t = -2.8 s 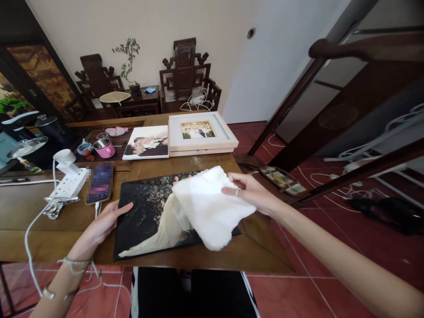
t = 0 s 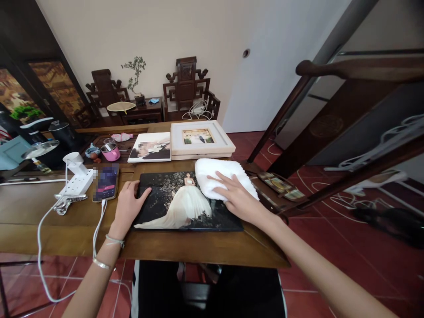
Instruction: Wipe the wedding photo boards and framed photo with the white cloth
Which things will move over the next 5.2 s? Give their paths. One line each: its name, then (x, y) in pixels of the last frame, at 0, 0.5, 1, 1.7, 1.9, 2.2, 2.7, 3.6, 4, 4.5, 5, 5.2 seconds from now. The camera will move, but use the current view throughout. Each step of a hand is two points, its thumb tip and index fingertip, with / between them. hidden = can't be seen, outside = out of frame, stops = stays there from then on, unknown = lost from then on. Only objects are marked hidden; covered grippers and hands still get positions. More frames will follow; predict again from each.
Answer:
white cloth: (224, 180) (226, 189) (217, 172) (221, 185) (214, 172) (221, 202) (224, 207) (224, 212) (216, 174) (222, 204) (224, 184) (227, 210)
left hand: (150, 188)/(143, 182) (159, 195)/(156, 185) (160, 199)/(158, 185) (156, 197)/(158, 185) stops
right hand: (234, 201)/(211, 195) (234, 209)/(212, 207) (223, 188)/(202, 183) (229, 206)/(207, 205) (220, 188)/(200, 182) (231, 228)/(208, 226) (244, 231)/(214, 231) (235, 233)/(223, 243) (224, 195)/(206, 193) (230, 227)/(215, 231) (229, 207)/(209, 203) (237, 234)/(221, 240)

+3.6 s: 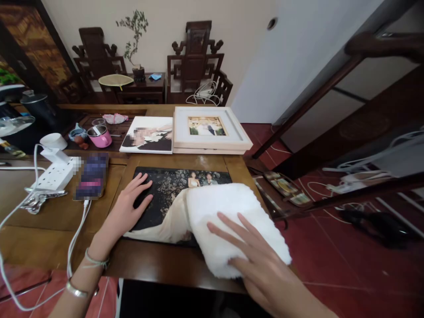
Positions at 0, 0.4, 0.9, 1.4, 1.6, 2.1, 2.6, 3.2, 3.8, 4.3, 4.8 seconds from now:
white cloth: (233, 227) (225, 176) (232, 215) (235, 190) (238, 224) (223, 172) (222, 226) (236, 199) (226, 182) (236, 230) (222, 177)
right hand: (247, 257)/(231, 267) (232, 202)/(211, 197) (239, 245)/(219, 247) (238, 218)/(214, 211) (248, 256)/(228, 261) (228, 195)/(206, 188) (230, 258)/(214, 267) (240, 226)/(218, 222) (234, 208)/(212, 204) (242, 262)/(225, 268) (225, 201)/(204, 194)

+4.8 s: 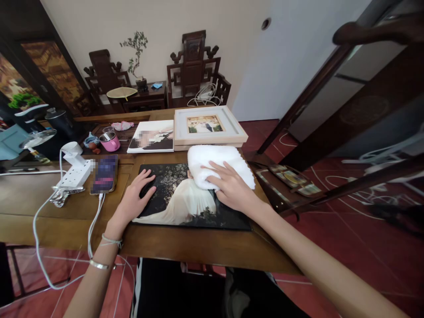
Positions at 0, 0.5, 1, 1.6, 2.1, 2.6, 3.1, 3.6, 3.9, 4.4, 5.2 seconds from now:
white cloth: (219, 168) (227, 215) (218, 166) (228, 207) (229, 173) (238, 208) (226, 181) (222, 192) (217, 172) (201, 199) (196, 213)
dark wedding photo board: (186, 194) (186, 194) (186, 194) (186, 194) (188, 196) (188, 195) (188, 195) (188, 195) (186, 195) (192, 200) (192, 198)
right hand: (224, 189)/(205, 185) (235, 245)/(222, 252) (220, 186)/(203, 180) (241, 241)/(224, 243) (229, 196)/(215, 194) (247, 238)/(242, 247) (226, 205)/(215, 204) (225, 219)/(215, 220) (212, 194)/(200, 189) (199, 232)/(185, 227) (186, 246)/(174, 238)

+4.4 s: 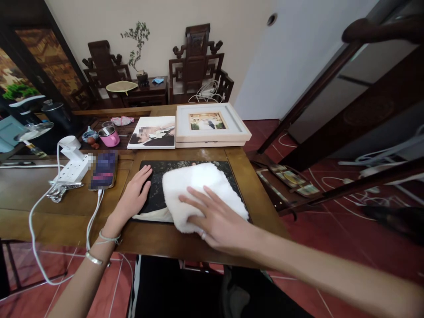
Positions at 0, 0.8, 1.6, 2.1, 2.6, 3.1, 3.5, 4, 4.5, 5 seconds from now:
white cloth: (201, 196) (196, 211) (190, 196) (188, 173) (187, 214) (189, 163) (187, 194) (191, 167) (188, 165) (191, 182)
right hand: (199, 230)/(184, 224) (186, 243)/(174, 236) (186, 229)/(171, 222) (186, 201)/(171, 193) (179, 253)/(165, 241) (185, 183)/(175, 180) (179, 229)/(164, 219) (185, 191)/(173, 183) (180, 188)/(168, 178) (190, 212)/(176, 205)

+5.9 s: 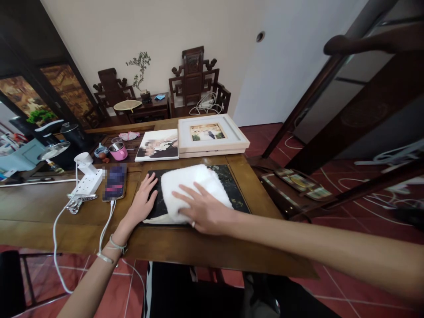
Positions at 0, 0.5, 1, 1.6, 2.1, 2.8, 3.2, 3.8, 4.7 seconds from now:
white cloth: (194, 193) (190, 203) (190, 171) (194, 213) (175, 170) (230, 176) (225, 215) (231, 205) (190, 212)
right hand: (192, 222)/(177, 213) (181, 238)/(169, 225) (180, 190)/(170, 181) (189, 251)/(173, 238) (162, 180)/(158, 177) (223, 197)/(213, 194) (224, 250)/(212, 245) (225, 237)/(213, 233) (183, 245)/(169, 234)

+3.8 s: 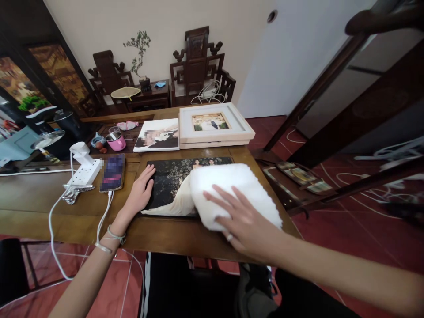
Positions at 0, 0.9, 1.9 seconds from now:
white cloth: (233, 197) (190, 204) (195, 197)
right hand: (225, 229)/(213, 225) (182, 237)/(168, 226) (195, 230)/(179, 222)

